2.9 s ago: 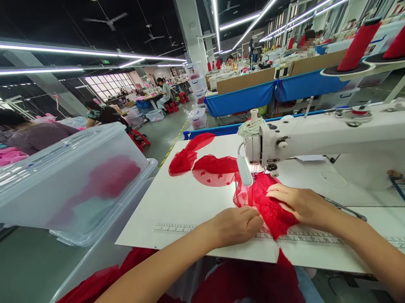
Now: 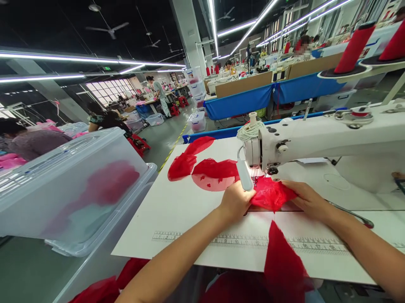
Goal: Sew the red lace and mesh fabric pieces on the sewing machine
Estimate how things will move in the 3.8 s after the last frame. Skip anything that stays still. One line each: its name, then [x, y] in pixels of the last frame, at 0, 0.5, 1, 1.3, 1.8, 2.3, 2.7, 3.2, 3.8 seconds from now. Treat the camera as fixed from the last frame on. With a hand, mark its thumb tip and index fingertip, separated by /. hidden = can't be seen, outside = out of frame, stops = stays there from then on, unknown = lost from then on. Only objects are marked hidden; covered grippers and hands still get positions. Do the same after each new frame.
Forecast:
red lace and mesh fabric piece: [271, 194] [272, 205] [272, 206] [272, 205] [270, 203] [270, 204] [270, 204] [269, 203] [267, 200]
left hand: [249, 194]/[248, 202] [256, 195]/[251, 205] [253, 198]/[258, 196] [252, 196]/[258, 195] [252, 192]/[254, 193] [250, 196]/[255, 200] [252, 195]/[256, 194] [249, 197]/[257, 193] [247, 195]/[256, 190]
right hand: [277, 193]/[271, 195] [276, 200]/[278, 209] [279, 199]/[275, 205] [278, 198]/[277, 205] [282, 196]/[276, 202] [282, 201]/[272, 204] [283, 198]/[273, 202] [281, 196]/[276, 202] [287, 198]/[277, 200]

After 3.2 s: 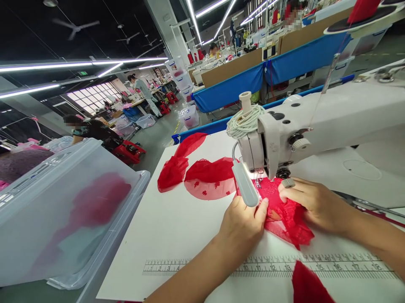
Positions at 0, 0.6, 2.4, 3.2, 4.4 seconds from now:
red lace and mesh fabric piece: [282, 212] [278, 207] [275, 189] [277, 198] [273, 197]
left hand: [254, 207]/[264, 200] [251, 203]/[262, 195] [260, 196]/[247, 202] [263, 208]/[262, 215] [266, 214]/[267, 210]
right hand: [295, 200]/[290, 209] [302, 200]/[290, 206] [308, 180]/[299, 184] [294, 205]/[287, 212] [300, 209]/[285, 213]

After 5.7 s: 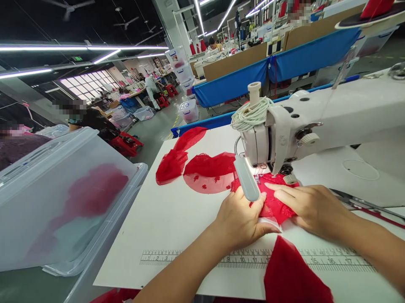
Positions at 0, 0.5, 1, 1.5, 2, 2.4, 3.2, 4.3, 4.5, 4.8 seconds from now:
red lace and mesh fabric piece: [273, 199] [274, 200] [271, 198] [275, 188] [268, 184] [270, 186] stops
left hand: [282, 238]/[265, 194] [288, 246]/[263, 196] [288, 243]/[263, 192] [264, 208]/[264, 200] unknown
right hand: [297, 206]/[274, 197] [299, 202]/[268, 194] [296, 199]/[268, 191] [282, 200]/[265, 196] [274, 195]/[278, 207] [273, 197]/[281, 210] [279, 200]/[278, 207] [274, 203]/[265, 198] [272, 203]/[270, 204] [277, 205]/[273, 211]

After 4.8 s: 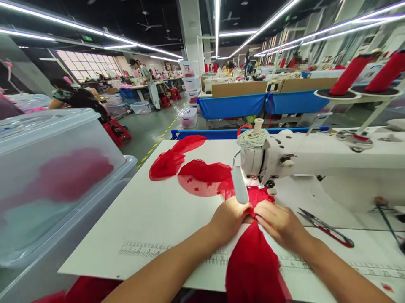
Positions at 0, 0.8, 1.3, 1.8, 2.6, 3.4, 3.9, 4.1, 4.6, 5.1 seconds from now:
left hand: [245, 211]/[246, 218] [242, 214]/[241, 221] [248, 213]/[244, 221] [240, 211]/[242, 215] [238, 210]/[240, 219] [236, 212]/[239, 219] [239, 210]/[241, 219] [239, 210]/[241, 219] [241, 207]/[241, 221] [243, 207]/[241, 220]
right hand: [259, 214]/[255, 219] [258, 214]/[253, 217] [258, 213]/[254, 215] [257, 213]/[251, 217] [258, 213]/[252, 218] [257, 213]/[253, 218] [257, 212]/[253, 217] [260, 210]/[251, 209] [268, 207]/[255, 208] [271, 206]/[258, 209]

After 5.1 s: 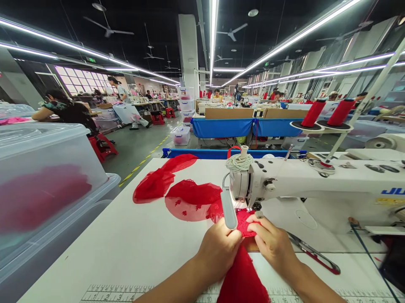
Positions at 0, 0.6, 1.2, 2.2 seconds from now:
right hand: [261, 230]/[249, 233] [258, 231]/[244, 230] [248, 236]/[241, 238] [250, 237]/[245, 244]

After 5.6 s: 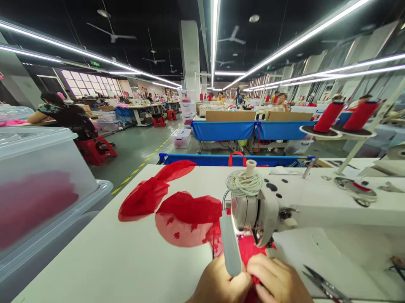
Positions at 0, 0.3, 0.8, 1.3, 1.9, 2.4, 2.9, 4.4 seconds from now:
red lace and mesh fabric piece: [249, 251] [255, 252] [253, 257] [253, 253] [253, 256] [252, 256] [253, 259] [254, 262]
left hand: [245, 275]/[245, 290] [251, 280]/[250, 291] [241, 276]/[239, 285] [241, 277]/[245, 278] [248, 272]/[240, 279] [247, 273]/[236, 282] [243, 273]/[237, 282] outside/[243, 280]
right hand: [259, 278]/[246, 279] [261, 279]/[249, 275] [260, 279]/[254, 283] [257, 272]/[257, 284] [259, 281]/[252, 282] [267, 270]/[258, 272] [277, 272]/[266, 276] [270, 276]/[264, 285]

